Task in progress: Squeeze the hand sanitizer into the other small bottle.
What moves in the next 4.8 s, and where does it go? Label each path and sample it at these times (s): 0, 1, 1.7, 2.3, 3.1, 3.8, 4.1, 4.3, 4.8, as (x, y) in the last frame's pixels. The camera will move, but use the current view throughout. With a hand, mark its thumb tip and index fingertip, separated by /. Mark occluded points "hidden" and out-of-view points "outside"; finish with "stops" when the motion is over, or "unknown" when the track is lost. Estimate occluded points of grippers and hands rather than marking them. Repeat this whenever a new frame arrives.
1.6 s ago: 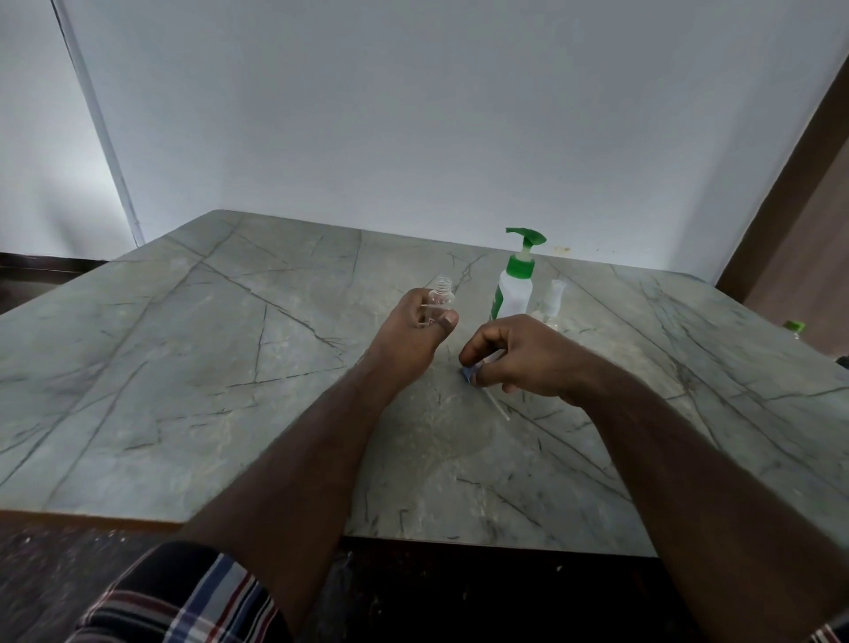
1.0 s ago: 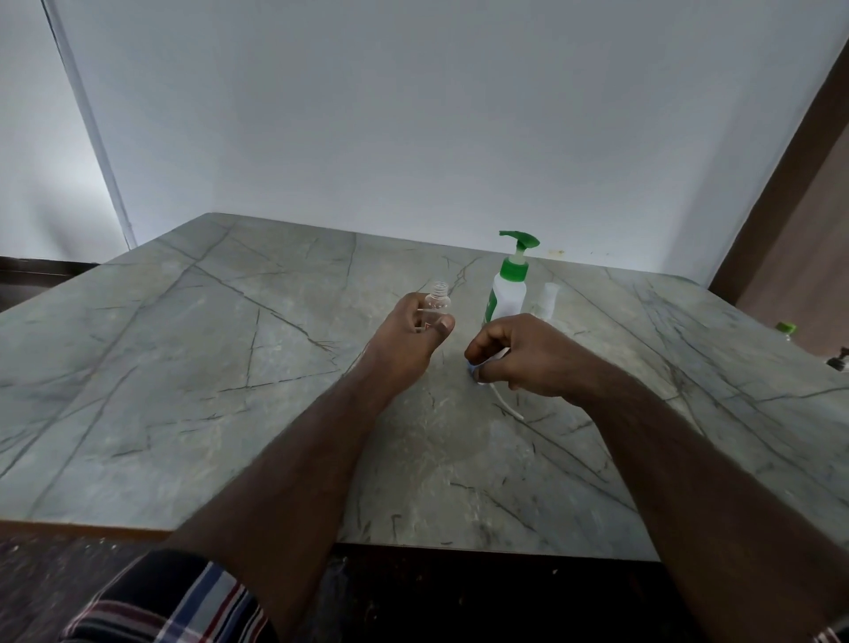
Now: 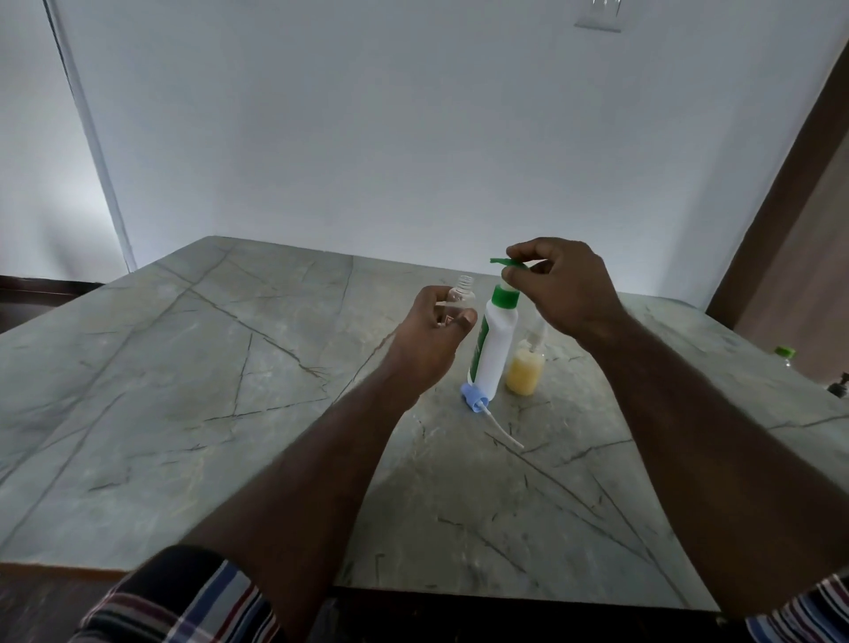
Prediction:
small clear plastic bottle: (455, 300) (455, 305) (469, 293) (471, 294) (473, 294) (472, 294) (470, 293) (466, 291) (463, 290)
left hand: (470, 307)/(457, 292) (467, 310)/(453, 293) (480, 298)/(471, 280) (483, 297)/(476, 280) (485, 297)/(481, 279) (483, 298)/(478, 281) (482, 293)/(471, 272) (477, 293)/(467, 265) (476, 293)/(462, 270)
right hand: (508, 264)/(507, 250) (481, 322)/(498, 257) (508, 290)/(499, 255) stops

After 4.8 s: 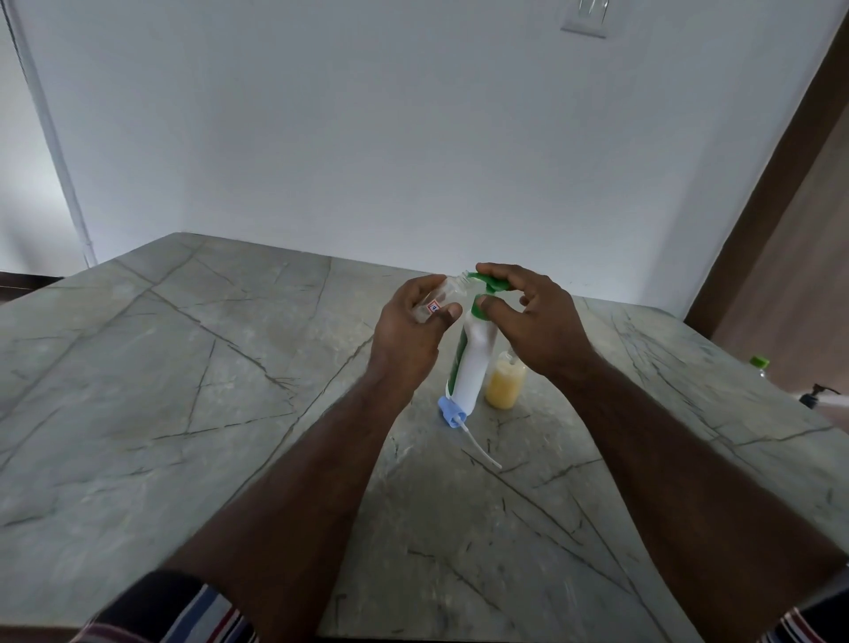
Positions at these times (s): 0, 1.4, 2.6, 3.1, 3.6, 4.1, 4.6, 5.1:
right hand: (483, 296)/(478, 265) (482, 297)/(479, 265) (479, 306)/(476, 271) (481, 302)/(477, 267) (480, 300)/(480, 265) (480, 303)/(479, 267) (478, 309)/(477, 271) (476, 314)/(479, 273)

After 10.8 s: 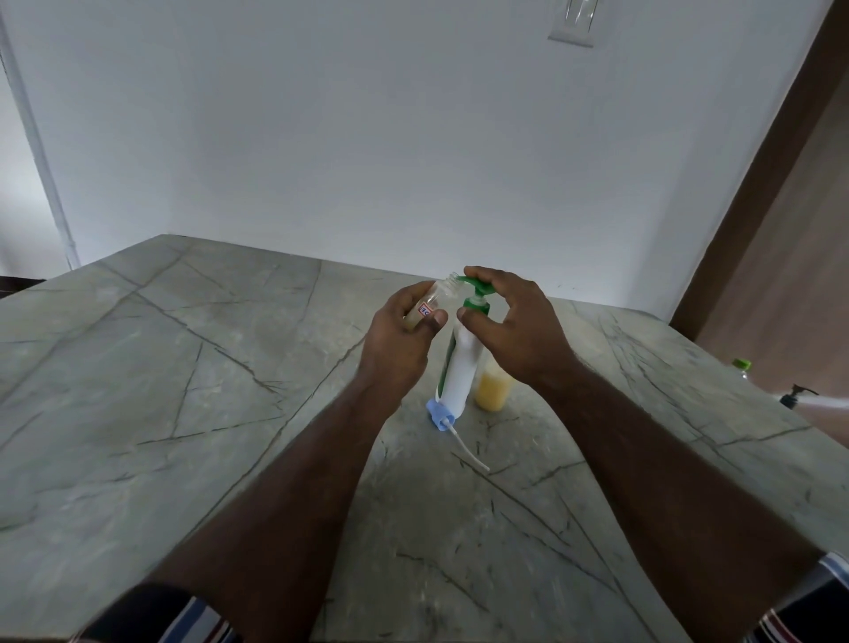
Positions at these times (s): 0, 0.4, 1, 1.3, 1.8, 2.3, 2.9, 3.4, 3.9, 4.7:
right hand: (463, 309)/(466, 270) (489, 248)/(472, 273) (485, 279)/(481, 302) (487, 275)/(484, 292) (480, 280)/(474, 295) (478, 282)/(478, 288) (483, 272)/(477, 282) (483, 272)/(475, 285) (471, 264)/(472, 275) (487, 281)/(478, 284)

